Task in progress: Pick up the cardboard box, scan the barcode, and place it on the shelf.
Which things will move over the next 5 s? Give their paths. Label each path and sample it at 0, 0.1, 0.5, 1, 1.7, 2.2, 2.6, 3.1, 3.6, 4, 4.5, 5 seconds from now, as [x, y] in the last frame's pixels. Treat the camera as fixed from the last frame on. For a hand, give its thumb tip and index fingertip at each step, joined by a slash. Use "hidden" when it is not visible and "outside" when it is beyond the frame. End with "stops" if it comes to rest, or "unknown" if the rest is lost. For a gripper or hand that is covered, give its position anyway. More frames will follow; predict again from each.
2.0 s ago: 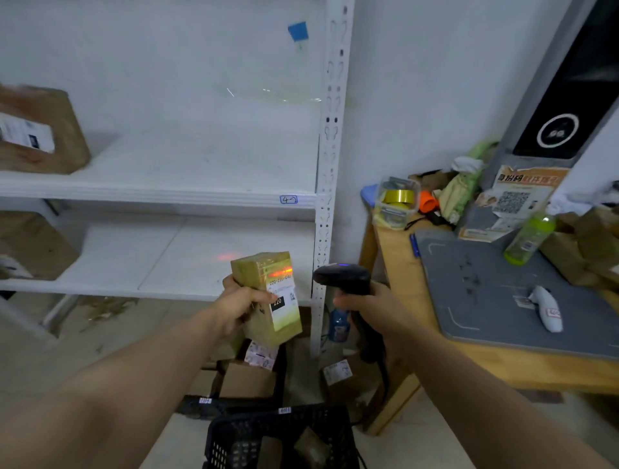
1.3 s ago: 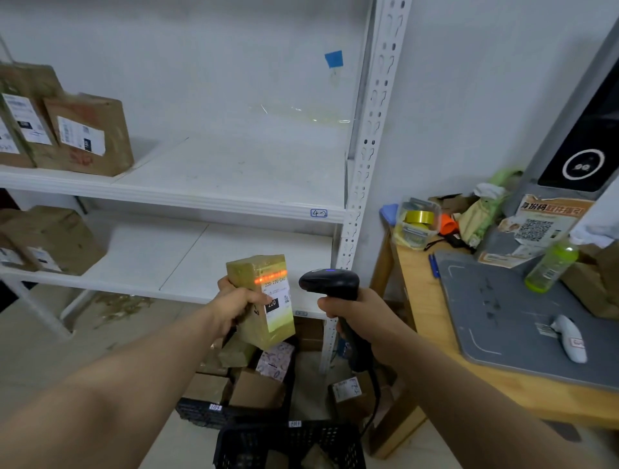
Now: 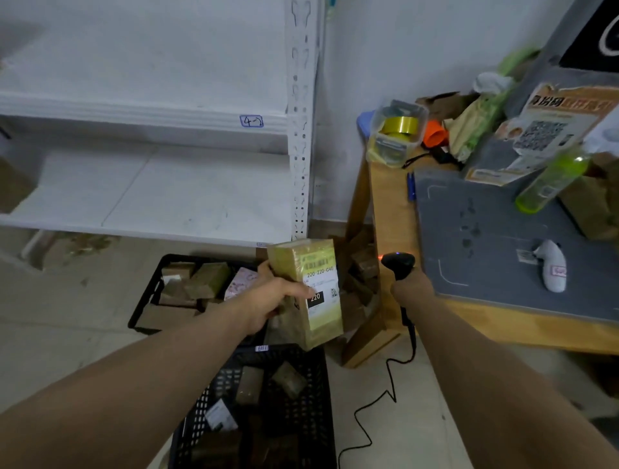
yellow-taped cardboard box labeled 220: [307, 293] [309, 295] [312, 297] [266, 269] outside hidden hidden hidden hidden hidden hidden hidden
left hand: [316, 296]/[287, 264] [321, 299]/[293, 267] [319, 300]/[292, 268] [259, 271]/[266, 247] unknown
right hand: [400, 286]/[400, 281] [400, 285]/[403, 277] [405, 279]/[424, 270] [296, 234]/[285, 246] unknown

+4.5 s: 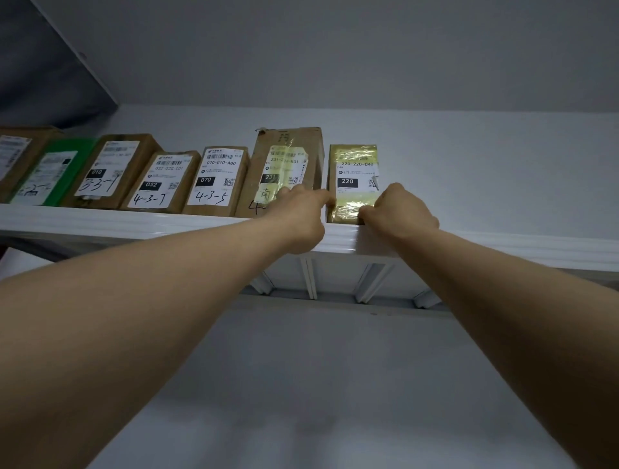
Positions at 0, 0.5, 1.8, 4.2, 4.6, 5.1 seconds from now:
left hand: [303, 220]/[333, 194] [300, 225]/[324, 214] unknown
right hand: [368, 207]/[382, 203] [364, 213]/[368, 213] unknown

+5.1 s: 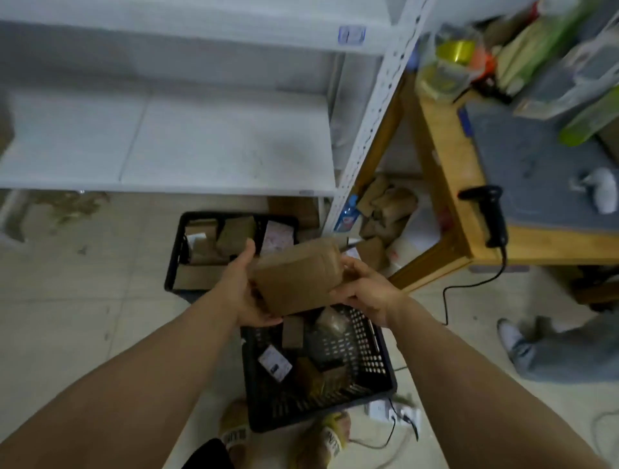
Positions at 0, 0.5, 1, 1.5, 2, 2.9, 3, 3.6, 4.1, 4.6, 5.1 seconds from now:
black corded barcode scanner: [489, 210] [489, 210] [489, 210] [489, 210] [489, 210] [489, 210] [489, 210] [498, 201] [480, 206] [456, 207] [440, 205]
brown cardboard box with blue handwriting on its label: [297, 278] [293, 166] [367, 117] [407, 126] [424, 170] [439, 212] [442, 216] [435, 228] [417, 237] [348, 200] [329, 203]
left hand: [256, 240]/[284, 276] [254, 178]/[217, 137] [338, 128]/[272, 92] [385, 170]/[347, 118] [424, 171]/[367, 113] [436, 201]/[427, 190] [439, 205]/[420, 193] [438, 222]/[422, 217] [424, 230]/[394, 221] [362, 196]/[320, 196] [343, 197]/[291, 200]
right hand: [332, 299]/[331, 265] [380, 135]/[343, 162] [411, 105]/[412, 72] [478, 91]/[438, 80] [486, 113]/[448, 90] [468, 176]/[456, 146] [472, 183]/[461, 153] [511, 209]/[511, 206] [489, 219]/[492, 213] [463, 214]/[458, 210] [448, 216]/[442, 209]

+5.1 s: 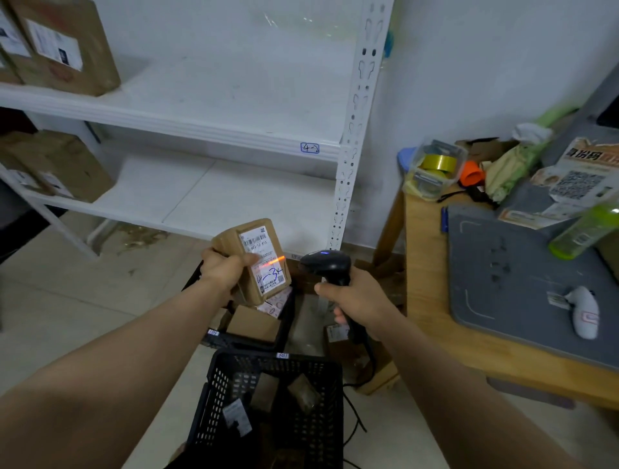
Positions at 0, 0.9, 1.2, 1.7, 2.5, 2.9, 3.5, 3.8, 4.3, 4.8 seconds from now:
black corded barcode scanner: [336, 279] [392, 282] [430, 289] [426, 293] hidden hidden hidden hidden hidden hidden
brown cardboard box with blue handwriting on its label: [254, 261] [285, 280] [314, 297] [320, 302] [185, 227] outside outside hidden hidden hidden
left hand: [260, 257]/[228, 253] [292, 276]/[268, 269] [321, 291]/[294, 280] [328, 294]/[303, 284] [184, 220]/[196, 216] outside outside unknown
right hand: [317, 286]/[322, 281] [379, 295]/[382, 285] [425, 304]/[428, 296] [422, 304]/[437, 301] [204, 221]/[221, 201] outside outside unknown

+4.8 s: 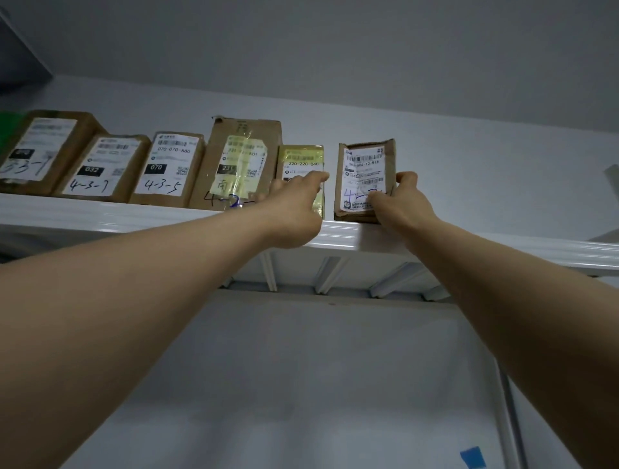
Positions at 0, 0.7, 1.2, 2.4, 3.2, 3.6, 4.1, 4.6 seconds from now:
brown cardboard box with blue handwriting on its label: [366, 181] [361, 190] [390, 191] hidden hidden hidden hidden hidden
left hand: [310, 214]/[325, 169] [331, 227]/[341, 181] [383, 288]/[379, 246] unknown
right hand: [375, 193]/[392, 180] [372, 205]/[397, 186] [410, 279]/[420, 255] unknown

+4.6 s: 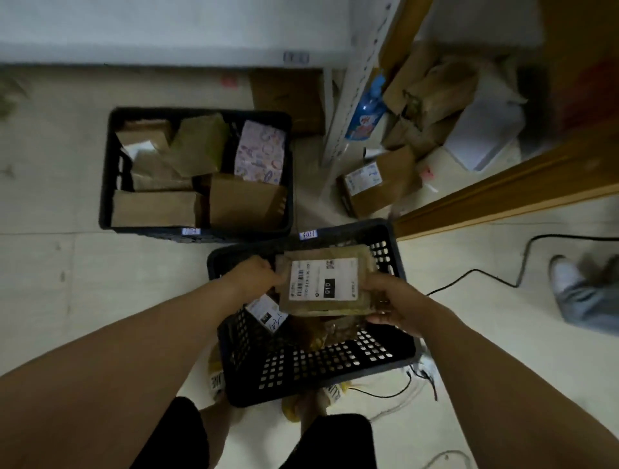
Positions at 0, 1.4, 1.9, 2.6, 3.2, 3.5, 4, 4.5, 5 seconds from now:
tape-wrapped cardboard box labeled 010: [325, 281] hidden outside outside outside outside outside outside outside

